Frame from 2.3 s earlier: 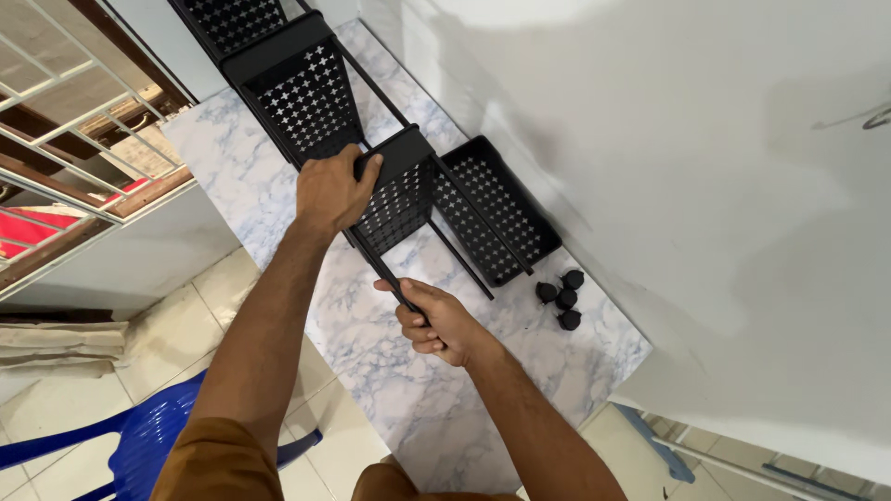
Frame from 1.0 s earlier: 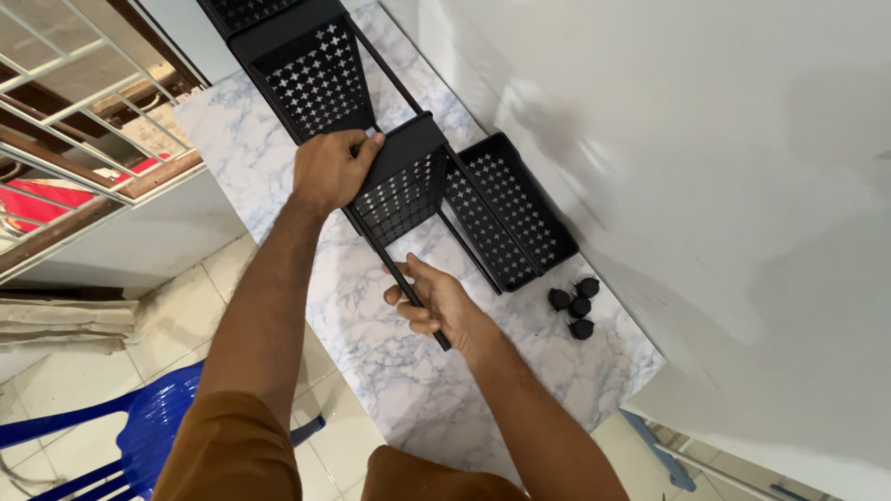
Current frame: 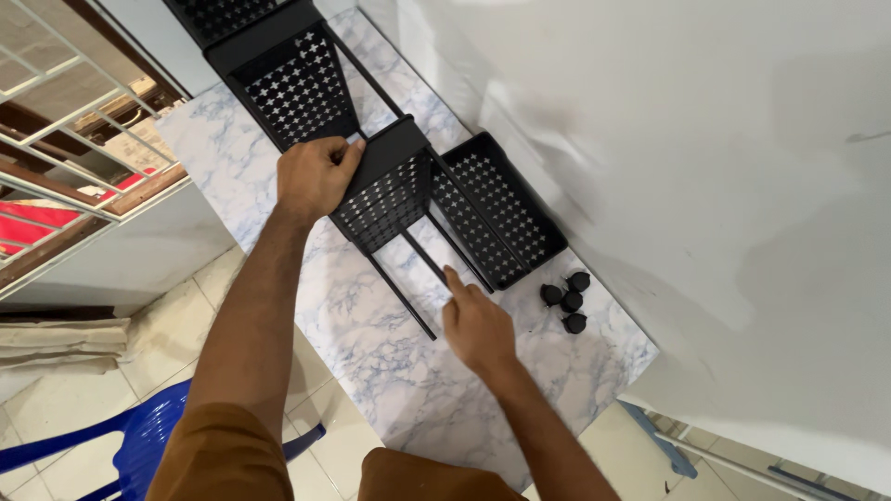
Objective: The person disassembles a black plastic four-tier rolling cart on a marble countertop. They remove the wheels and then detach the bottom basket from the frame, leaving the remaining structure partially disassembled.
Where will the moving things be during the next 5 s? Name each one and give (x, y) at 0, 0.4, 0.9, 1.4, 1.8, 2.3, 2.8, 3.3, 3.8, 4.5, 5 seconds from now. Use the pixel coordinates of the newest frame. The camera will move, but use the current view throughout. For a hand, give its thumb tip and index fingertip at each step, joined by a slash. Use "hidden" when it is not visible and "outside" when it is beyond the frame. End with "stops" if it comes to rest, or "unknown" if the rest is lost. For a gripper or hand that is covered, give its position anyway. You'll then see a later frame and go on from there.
black cart support rod: (439, 273) (487, 245) (471, 234) (469, 240) hidden hidden hidden hidden hidden hidden hidden
black cart support rod: (479, 209) (479, 209) (479, 209) (479, 209) (479, 209) (479, 209) (471, 212) (470, 213) (476, 216) (465, 213) (463, 218)
left hand: (362, 141)/(348, 170) (357, 140)/(347, 166) (356, 148)/(347, 173) (356, 149)/(347, 175) (357, 150)/(346, 177) (378, 163)/(323, 109) (362, 148)/(347, 133) (361, 142)/(351, 115) (358, 163)/(392, 137) (397, 177)/(386, 134) (394, 179)/(376, 139)
right hand: (451, 298)/(453, 267) (505, 272)/(499, 256) (495, 255)/(478, 235) (486, 256)/(478, 244) (482, 248)/(479, 241) (527, 181)/(476, 199) (471, 207)/(462, 186) (475, 222)/(478, 192) (477, 207)/(460, 210) (464, 215)/(467, 191) (458, 208)/(457, 226)

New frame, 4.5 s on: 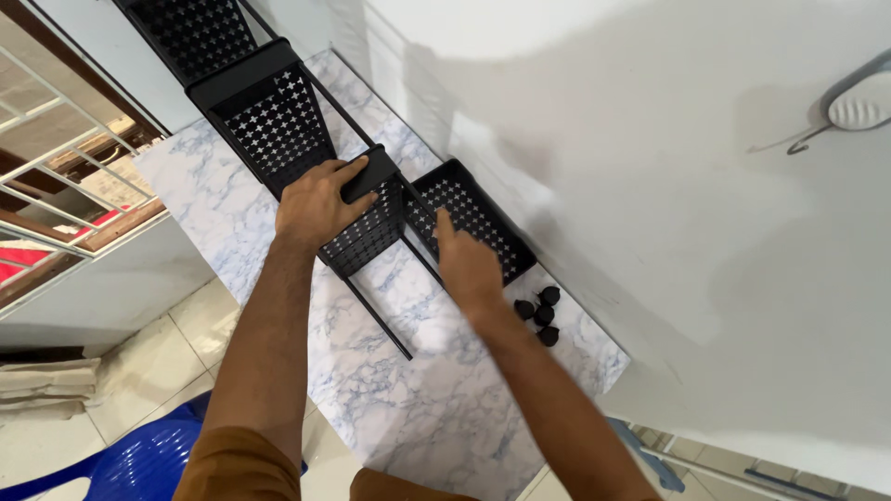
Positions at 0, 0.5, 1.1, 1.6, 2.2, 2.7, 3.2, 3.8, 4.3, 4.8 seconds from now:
black cart support rod: (440, 230) (437, 236) (434, 239) (433, 235) (435, 238) (437, 241) (432, 234) (433, 238) (449, 243) (463, 253)
left hand: (374, 198)/(362, 158) (371, 200)/(353, 162) (368, 201)/(349, 166) (370, 202)/(353, 167) (370, 203)/(351, 168) (369, 202)/(351, 167) (368, 202)/(348, 167) (368, 204)/(348, 169) (371, 203)/(351, 169) (376, 214)/(355, 176)
right hand: (439, 232)/(441, 210) (433, 226)/(434, 243) (428, 231)/(412, 210) (428, 237)/(427, 215) (426, 235)/(423, 215) (433, 230)/(425, 244) (433, 241)/(437, 222) (442, 243)/(430, 226) (461, 259)/(459, 228) (476, 265)/(468, 235)

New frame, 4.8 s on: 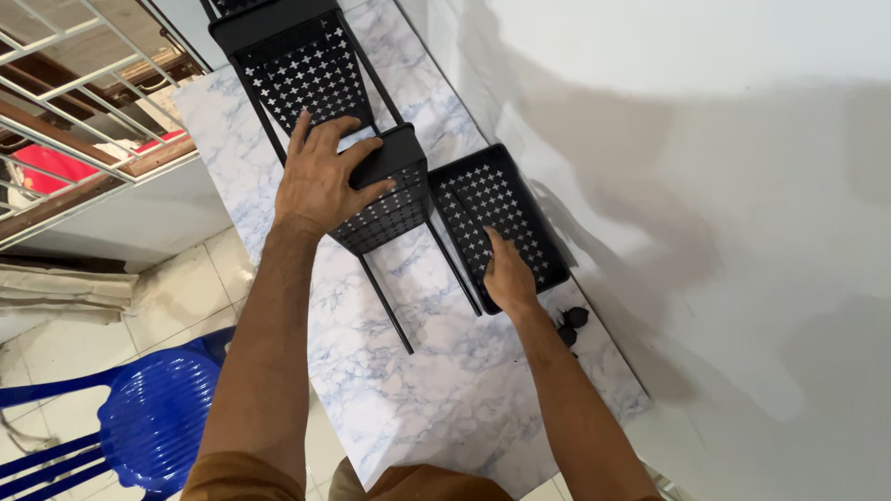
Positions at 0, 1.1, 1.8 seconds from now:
right hand: (494, 259)/(492, 226) (480, 269)/(485, 255) (466, 288)/(467, 271)

